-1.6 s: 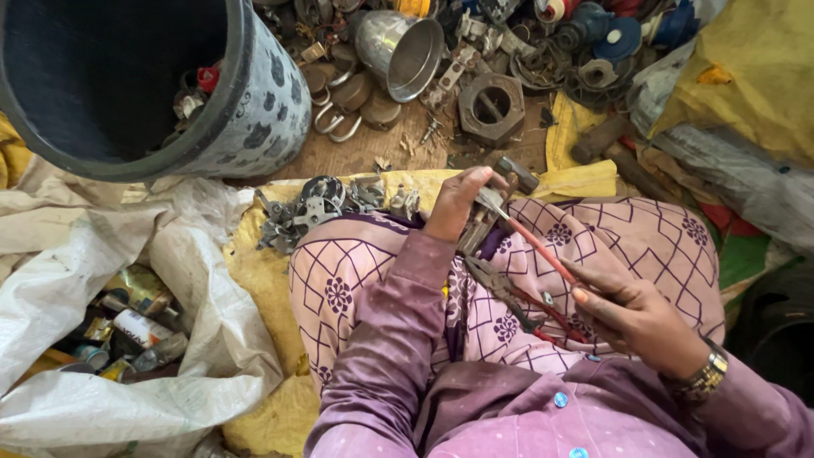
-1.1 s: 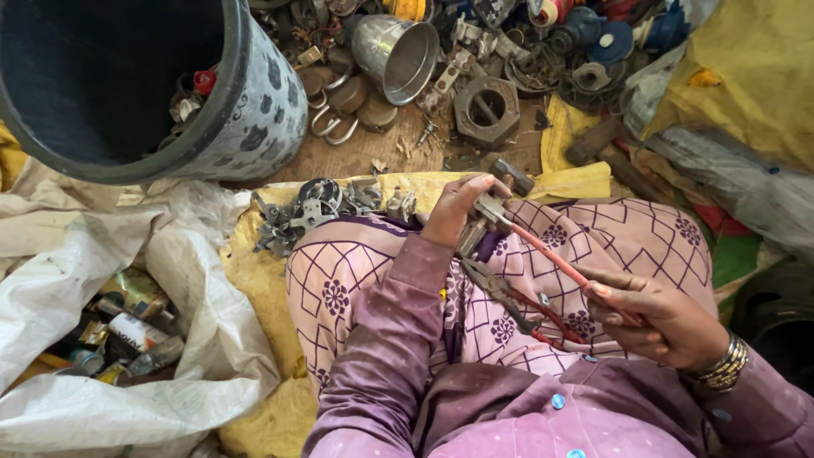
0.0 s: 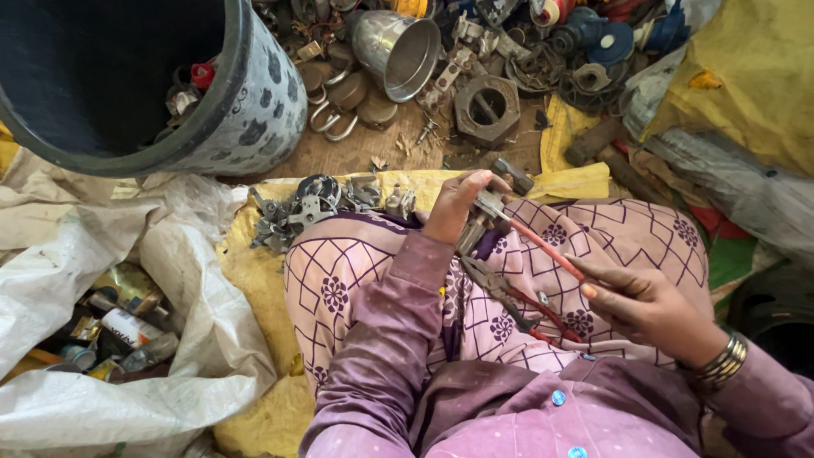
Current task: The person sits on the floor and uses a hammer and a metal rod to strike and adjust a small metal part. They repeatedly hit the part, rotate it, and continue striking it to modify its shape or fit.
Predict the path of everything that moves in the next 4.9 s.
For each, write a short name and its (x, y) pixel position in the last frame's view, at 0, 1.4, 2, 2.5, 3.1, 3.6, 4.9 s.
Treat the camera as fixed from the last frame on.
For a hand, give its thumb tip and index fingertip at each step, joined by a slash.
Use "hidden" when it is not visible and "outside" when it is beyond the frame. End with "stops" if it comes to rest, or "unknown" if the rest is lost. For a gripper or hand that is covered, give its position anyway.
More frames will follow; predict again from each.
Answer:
red-handled screwdriver: (566, 265) (574, 259) (575, 254) (577, 254) (582, 254) (574, 256) (574, 261)
right hand: (594, 295)/(570, 273) (634, 273)/(599, 276) (627, 280)/(615, 237) (599, 285)/(603, 250) (609, 293)/(621, 245) (606, 289)/(612, 259) (631, 268)/(593, 272)

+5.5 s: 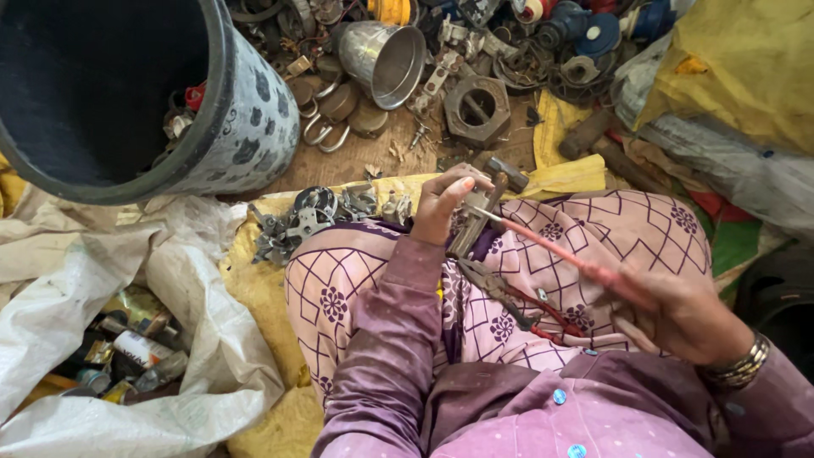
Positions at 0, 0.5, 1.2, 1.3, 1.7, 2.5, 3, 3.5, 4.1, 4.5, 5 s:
red-handled screwdriver: (570, 258) (573, 261) (564, 264) (569, 259) (558, 277) (566, 287) (548, 257) stops
small metal and white ceramic part: (474, 202) (477, 203) (476, 201) (479, 202) (489, 207) (484, 200) (486, 192) (451, 174) (432, 171) (435, 168) (439, 165)
left hand: (467, 184)/(485, 191) (471, 187)/(487, 193) (471, 187)/(488, 193) (472, 185)/(490, 193) (490, 193)/(501, 201) (474, 168)/(497, 180) (472, 168)/(502, 184) (391, 153)/(445, 128) (377, 153)/(446, 136) (376, 154)/(464, 134) (389, 151)/(466, 133)
right hand: (646, 266)/(604, 259) (623, 269)/(587, 268) (610, 271)/(579, 275) (598, 281)/(594, 262) (585, 301)/(580, 297) (564, 291)/(573, 264) (491, 213)/(495, 199) (537, 210)/(542, 181) (536, 237)/(543, 215) (535, 240)/(539, 218) (531, 240)/(536, 220)

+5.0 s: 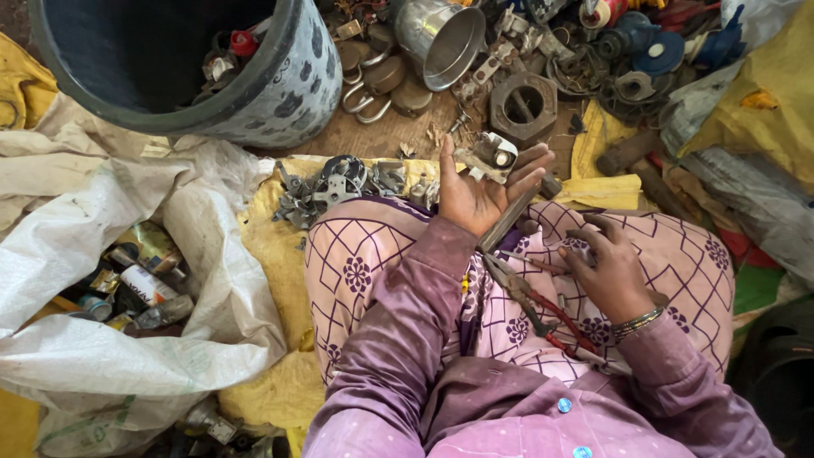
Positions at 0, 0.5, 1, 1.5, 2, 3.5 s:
small metal and white ceramic part: (488, 156) (490, 155) (514, 166) (534, 178) (543, 184) hidden
left hand: (441, 132)/(524, 129) (440, 134)/(520, 132) (506, 162)/(514, 145) (529, 179)/(519, 170) (551, 200)/(527, 173) (514, 143)/(506, 128)
right hand: (562, 251)/(572, 232) (565, 250)/(574, 231) (569, 212)/(562, 208) (551, 197)/(544, 199) (554, 203)/(551, 201) (769, 243)/(793, 225)

